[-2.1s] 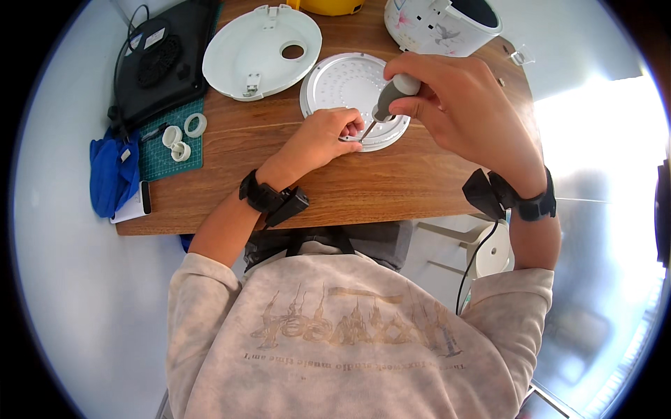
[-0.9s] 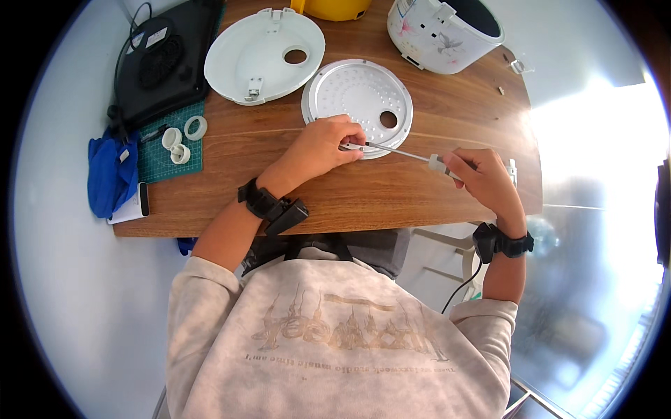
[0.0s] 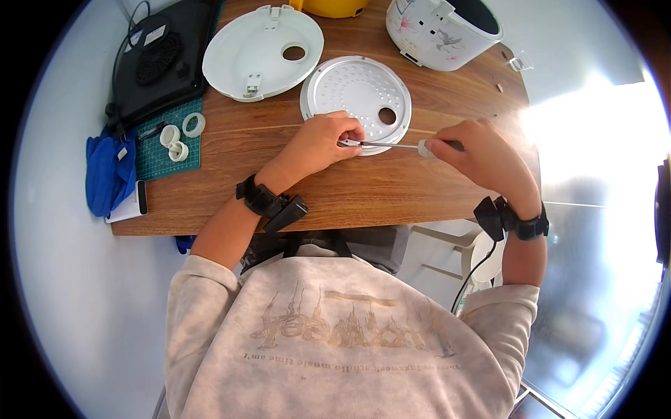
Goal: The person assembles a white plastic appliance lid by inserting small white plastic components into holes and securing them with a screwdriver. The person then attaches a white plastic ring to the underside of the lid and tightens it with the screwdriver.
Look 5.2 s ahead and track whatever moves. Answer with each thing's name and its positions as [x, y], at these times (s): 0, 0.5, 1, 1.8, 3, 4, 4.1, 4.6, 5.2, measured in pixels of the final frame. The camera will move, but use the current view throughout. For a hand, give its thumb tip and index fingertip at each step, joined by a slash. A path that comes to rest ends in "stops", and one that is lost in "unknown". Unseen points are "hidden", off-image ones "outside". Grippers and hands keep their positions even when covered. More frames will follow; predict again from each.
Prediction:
grey-handled screwdriver: [421, 148] [408, 123] [385, 116] [385, 121] [383, 114] [394, 107] [409, 108] [396, 125] [392, 136]
right hand: [433, 144]/[443, 147] [418, 120]/[429, 114] [411, 112]/[393, 106] [413, 121]/[396, 109] [388, 108]/[391, 90] [401, 94]/[414, 77] [420, 93]/[431, 80] [407, 116]/[418, 105] [401, 137]/[411, 119]

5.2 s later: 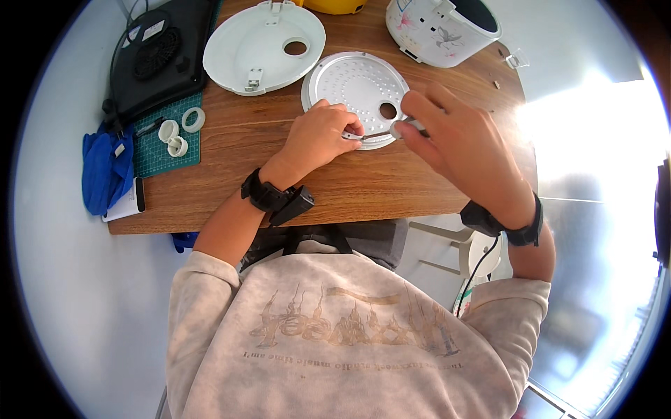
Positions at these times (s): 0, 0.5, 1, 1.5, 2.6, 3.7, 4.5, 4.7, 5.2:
grey-handled screwdriver: [396, 130] [387, 132] [384, 115] [391, 111] [395, 106] [396, 110] [388, 109] [389, 110] [404, 111]
right hand: [405, 130]/[415, 113] [407, 147]/[397, 124] [398, 115]/[405, 99] [388, 81]/[419, 82] [389, 76]/[416, 75] [393, 85]/[424, 79] [412, 98]/[405, 73] [414, 102]/[411, 78] [446, 104]/[431, 83]

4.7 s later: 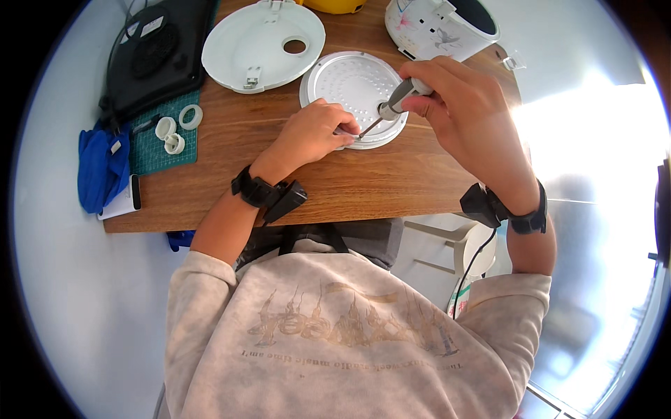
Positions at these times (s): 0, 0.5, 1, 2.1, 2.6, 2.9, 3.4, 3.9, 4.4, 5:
grey-handled screwdriver: [387, 110] [402, 111] [399, 101] [392, 119] [387, 113] [395, 125] [381, 134] [377, 127] [389, 104] [388, 106]
right hand: [412, 102]/[410, 78] [443, 104]/[429, 83] [442, 84]/[421, 75] [393, 100]/[420, 93] [406, 110]/[403, 89] [426, 130]/[406, 107] [397, 152]/[387, 125] [379, 142]/[382, 119] [372, 108]/[400, 92] [398, 100]/[403, 65]

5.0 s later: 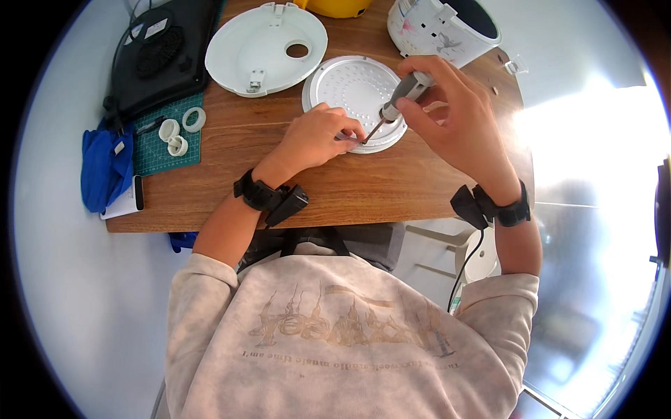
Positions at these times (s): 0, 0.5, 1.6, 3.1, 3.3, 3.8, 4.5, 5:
grey-handled screwdriver: [389, 111] [370, 109] [392, 123] [433, 127] [456, 135] [442, 148] [431, 141] [433, 141]
left hand: [354, 147]/[357, 141] [351, 145]/[355, 140] [353, 146]/[357, 140] [352, 144]/[358, 137] [351, 145]/[352, 138] [346, 143]/[348, 137] [337, 151]/[349, 142] [289, 118]/[293, 108]
right hand: [399, 105]/[404, 71] [391, 94]/[359, 74] [384, 104]/[432, 112] [463, 119]/[474, 119] [489, 137]/[490, 139] [451, 166]/[461, 176] [430, 165]/[444, 161] [432, 175]/[447, 160]

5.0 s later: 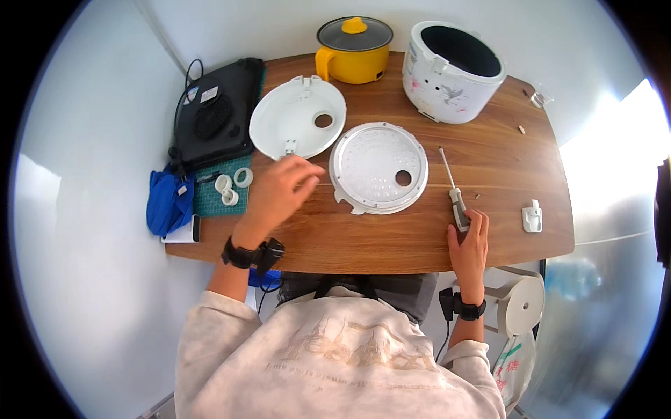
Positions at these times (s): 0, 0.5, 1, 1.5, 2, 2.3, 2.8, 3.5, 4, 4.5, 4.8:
white plastic steam valve cap: [230, 197] [225, 197] [222, 191] [299, 100] [311, 59] [334, 66] [332, 69] [330, 54] [339, 65] [328, 65] [330, 63]
white plastic steam valve body: [223, 184] [221, 186] [225, 186] [311, 127] [335, 87] [352, 89] [365, 78] [376, 65] [364, 75] [358, 77] [360, 83]
left hand: [314, 182]/[318, 173] [233, 197]/[218, 173] [229, 190]/[226, 179] [320, 105]/[319, 84] [332, 60]/[328, 55] [326, 57]/[338, 62] [314, 55]/[341, 66] [319, 67]/[331, 41] [347, 93]/[346, 51] [347, 102]/[331, 60] [330, 88]/[326, 68]
right hand: [454, 228]/[467, 212] [453, 232]/[468, 210] [460, 238]/[478, 213] [319, 177]/[324, 136] [327, 107]/[339, 81] [347, 103]/[362, 76] [358, 97]/[371, 66] [369, 86]/[381, 54] [365, 98]/[368, 62] [360, 98]/[365, 65] [349, 105]/[366, 70]

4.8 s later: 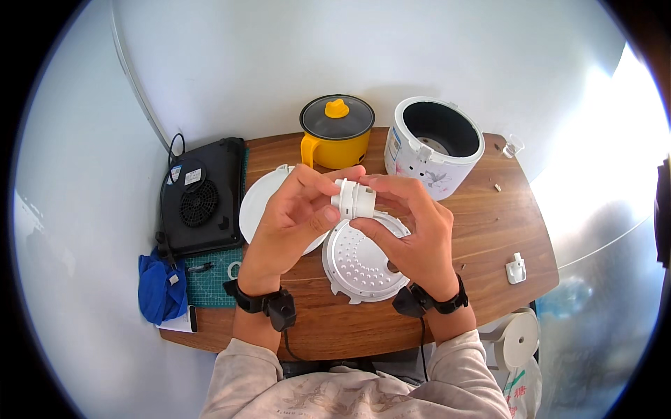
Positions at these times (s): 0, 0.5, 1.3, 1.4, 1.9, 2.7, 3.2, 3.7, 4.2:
white plastic steam valve cap: [343, 198] [342, 205] [339, 210] [337, 210] [342, 205] [344, 202] [342, 206] [339, 216] [339, 219]
white plastic steam valve body: [364, 201] [364, 208] [362, 214] [361, 212] [367, 206] [366, 205] [364, 210] [361, 220] [362, 221]
left hand: [340, 216]/[330, 187] [340, 226]/[345, 178] [340, 240]/[344, 189] [336, 236]/[343, 186] [340, 231]/[348, 184] [345, 229]/[345, 174] [342, 237]/[345, 178] [338, 242]/[351, 187] [346, 250]/[348, 193]
right hand: [353, 222]/[369, 188] [351, 229]/[367, 196] [353, 231]/[364, 198] [350, 233]/[362, 195] [358, 227]/[364, 192] [365, 225]/[368, 202] [363, 227]/[364, 197] [357, 236]/[362, 201] [354, 239]/[362, 207]

